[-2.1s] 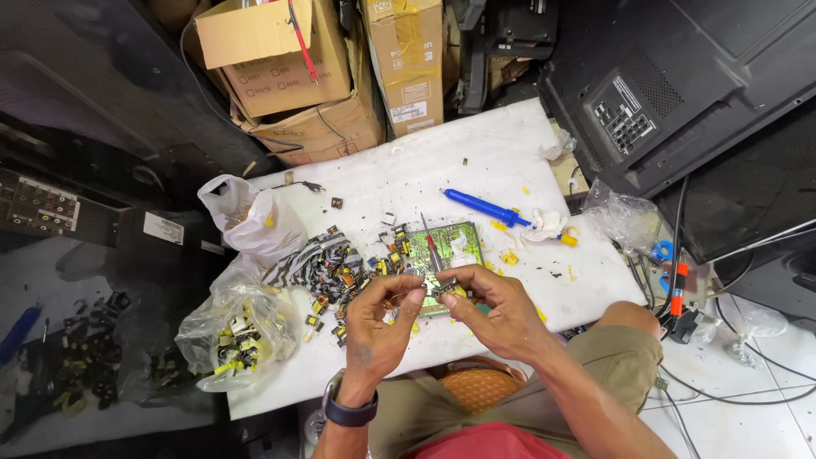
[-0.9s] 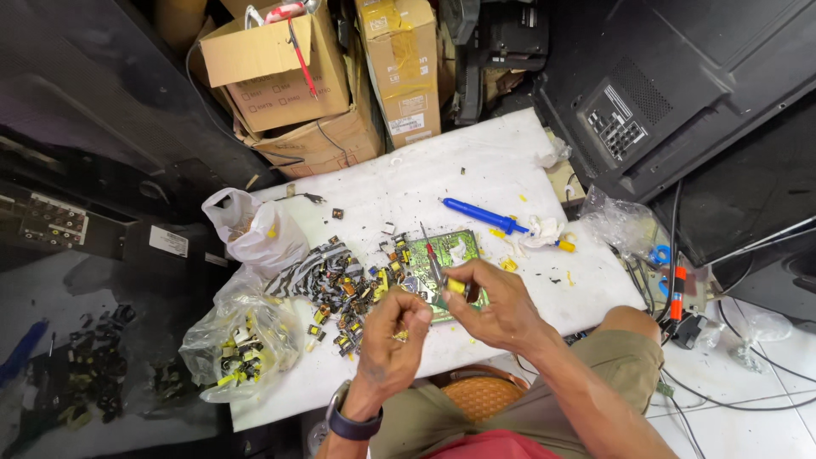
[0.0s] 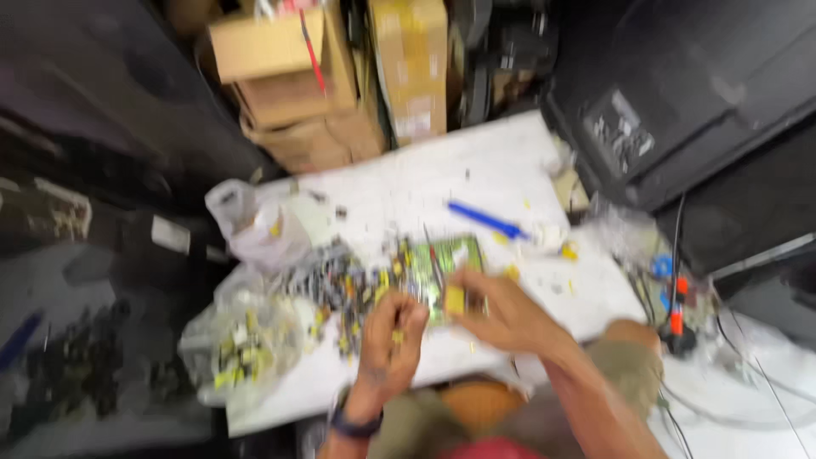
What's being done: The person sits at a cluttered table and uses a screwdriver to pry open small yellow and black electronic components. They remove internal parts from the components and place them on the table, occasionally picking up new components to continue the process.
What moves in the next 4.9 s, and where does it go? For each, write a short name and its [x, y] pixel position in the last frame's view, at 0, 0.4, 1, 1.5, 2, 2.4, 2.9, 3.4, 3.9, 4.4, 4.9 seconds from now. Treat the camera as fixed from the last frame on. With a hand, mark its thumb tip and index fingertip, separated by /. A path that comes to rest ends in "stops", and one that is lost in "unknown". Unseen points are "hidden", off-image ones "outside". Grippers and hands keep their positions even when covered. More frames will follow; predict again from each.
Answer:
small yellow and black transformer: [456, 301] [457, 279] [454, 302] [456, 303] [463, 293] [463, 293] [456, 303] [469, 291] [440, 288] [435, 282] [421, 302]
left hand: [419, 309]/[409, 327] [421, 315]/[421, 326] [421, 281]/[411, 289] [408, 295]/[400, 302] [375, 309]/[401, 323] [428, 306]/[426, 295] [428, 305]/[426, 304] [381, 280]/[386, 283] [207, 205]/[224, 207] [250, 210]/[246, 227] [406, 322]/[410, 289]
right hand: [449, 309]/[445, 297] [445, 288]/[445, 270] [447, 312]/[443, 296] [452, 318]/[452, 300] [457, 306]/[459, 289] [456, 303]/[456, 287] [447, 314]/[448, 294] [461, 300]/[459, 276] [435, 297]/[433, 271] [434, 288]/[436, 269] [423, 315]/[430, 290]

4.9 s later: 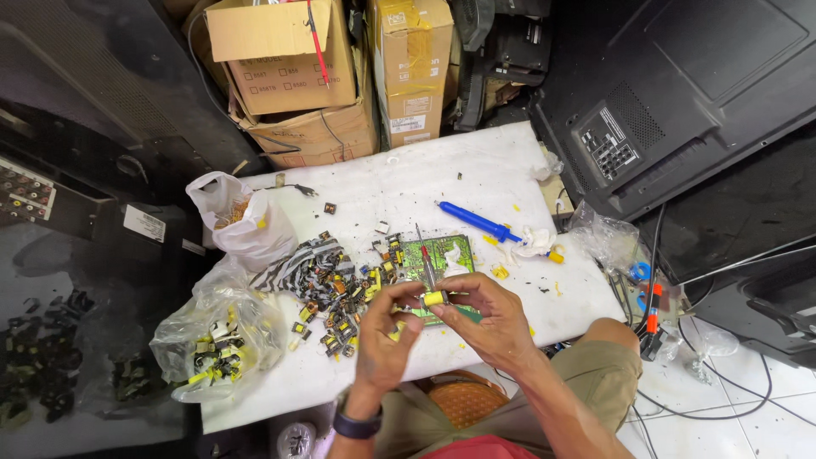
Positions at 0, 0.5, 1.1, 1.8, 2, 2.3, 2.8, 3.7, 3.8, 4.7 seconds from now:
small yellow and black transformer: [433, 298] [437, 314] [404, 303] [428, 332] [483, 366] [490, 381] [453, 385] [376, 336] [378, 332] [402, 312]
yellow utility knife: hidden [534, 330] [527, 316] [523, 307] [517, 305] stops
left hand: [421, 318]/[421, 286] [432, 332]/[428, 307] [391, 305]/[403, 286] [426, 333]/[423, 308] [489, 373]/[483, 344] [491, 380]/[498, 365] [447, 376]/[457, 360] [370, 346]/[367, 320] [372, 342]/[369, 316] [396, 319]/[397, 289]
right hand: [435, 312]/[442, 287] [448, 325]/[445, 301] [475, 286]/[472, 266] [517, 318]/[527, 304] [508, 306]/[510, 294] [439, 316]/[445, 293] [437, 311]/[429, 294] [363, 324]/[371, 318] [370, 313]/[371, 311] [418, 315]/[411, 299]

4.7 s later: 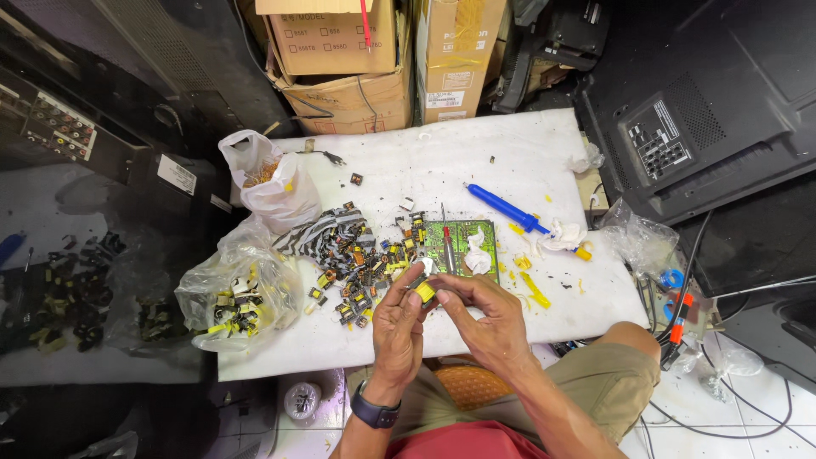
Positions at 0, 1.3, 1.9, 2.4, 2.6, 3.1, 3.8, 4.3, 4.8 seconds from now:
small yellow and black transformer: [425, 291] [430, 286] [431, 281] [437, 283] [440, 281] [440, 279] [439, 280] [443, 284] [439, 277]
left hand: [417, 297]/[420, 267] [424, 293]/[423, 264] [424, 288]/[423, 259] [429, 290]/[430, 263] [433, 289]/[433, 262] [434, 289]/[430, 263] [430, 289]/[430, 260] [438, 293]/[438, 266] [431, 284]/[435, 255]
right hand: [441, 295]/[435, 278] [451, 304]/[447, 288] [452, 299]/[447, 285] [456, 297]/[450, 284] [459, 295]/[455, 283] [458, 307]/[453, 292] [460, 296]/[456, 277] [462, 300]/[457, 289] [473, 294]/[472, 278]

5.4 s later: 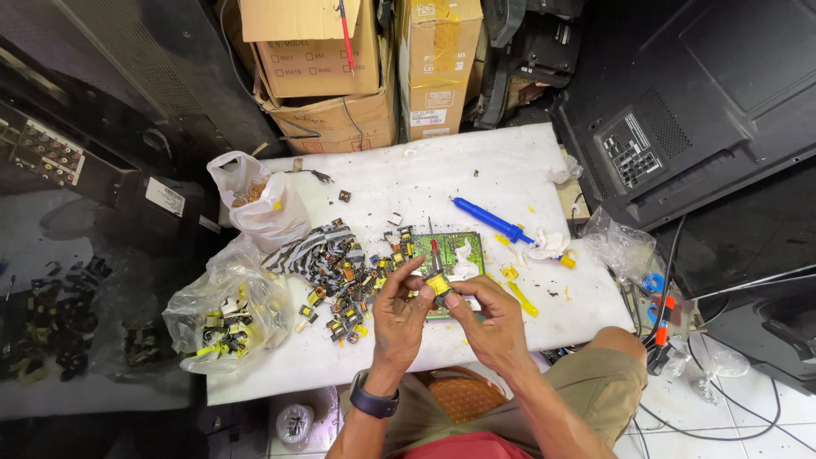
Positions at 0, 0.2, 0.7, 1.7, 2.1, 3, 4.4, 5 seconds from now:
small yellow and black transformer: [437, 284] [440, 284] [446, 291] [450, 300] [441, 285] [440, 302] [447, 292] [464, 305]
strip of yellow tape: hidden hidden hidden [444, 297] [437, 284] [429, 292] [426, 292] [392, 274]
left hand: [429, 291]/[421, 260] [443, 301]/[426, 268] [439, 295]/[432, 276] [433, 292]/[434, 296] [426, 290]/[426, 290] [409, 284]/[412, 289] [414, 290]/[414, 290] [372, 267]/[383, 249]
right hand: [451, 294]/[447, 284] [448, 298]/[450, 287] [444, 306]/[453, 296] [452, 306]/[443, 300] [437, 299]/[440, 287] [441, 305]/[434, 293] [436, 300]/[456, 310] [468, 317]/[444, 290]

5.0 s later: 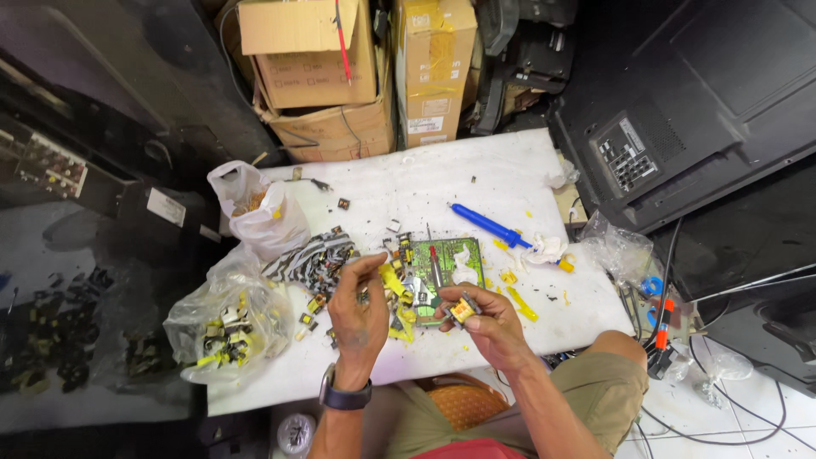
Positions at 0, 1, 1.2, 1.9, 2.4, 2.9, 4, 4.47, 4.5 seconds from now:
small yellow and black transformer: [462, 310] [434, 295] [437, 296] [433, 288] stops
left hand: [370, 273]/[381, 255] [430, 303]/[423, 271] [435, 307]/[433, 291] [435, 301]/[424, 288] [441, 308]/[430, 295] [439, 305]/[425, 290] [443, 305]/[434, 288] stops
right hand: [466, 322]/[442, 295] [447, 307]/[446, 274] [450, 295]/[449, 268] [448, 303]/[450, 284] [454, 302]/[455, 287] [457, 302]/[458, 288] [456, 315]/[449, 298] [474, 293]/[458, 276] [470, 293]/[454, 274]

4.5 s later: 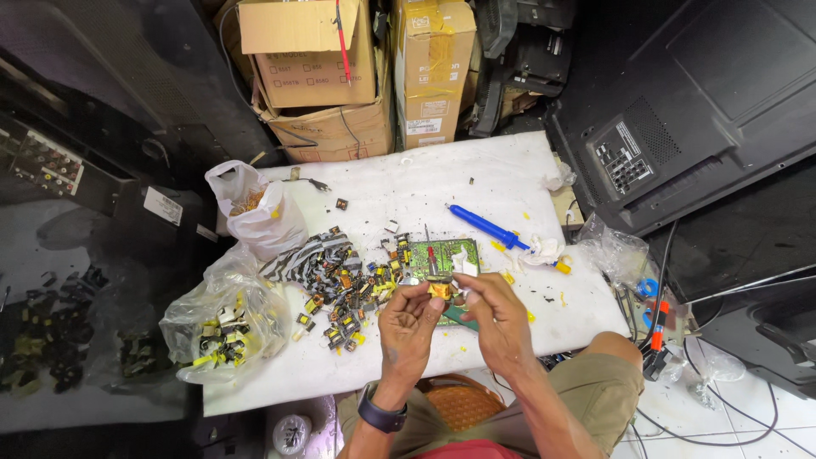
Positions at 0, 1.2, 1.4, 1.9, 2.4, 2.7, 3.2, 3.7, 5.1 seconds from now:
small yellow and black transformer: [440, 289] [448, 301] [439, 293] [443, 296] [457, 297] [450, 301] [446, 298] [448, 297] [428, 288]
left hand: [440, 303]/[432, 289] [431, 299]/[434, 298] [424, 298]/[425, 298] [426, 298]/[429, 301] [399, 288]/[405, 286] [435, 305]/[438, 286] [435, 303]/[432, 305] [430, 305]/[428, 287] [425, 298]/[416, 290]
right hand: [471, 294]/[455, 275] [457, 302]/[448, 306] [452, 292]/[451, 286] [446, 299]/[438, 294] [466, 299]/[450, 297] [459, 304]/[439, 301] [448, 308]/[440, 279] [457, 297]/[445, 296] [452, 311]/[443, 291]

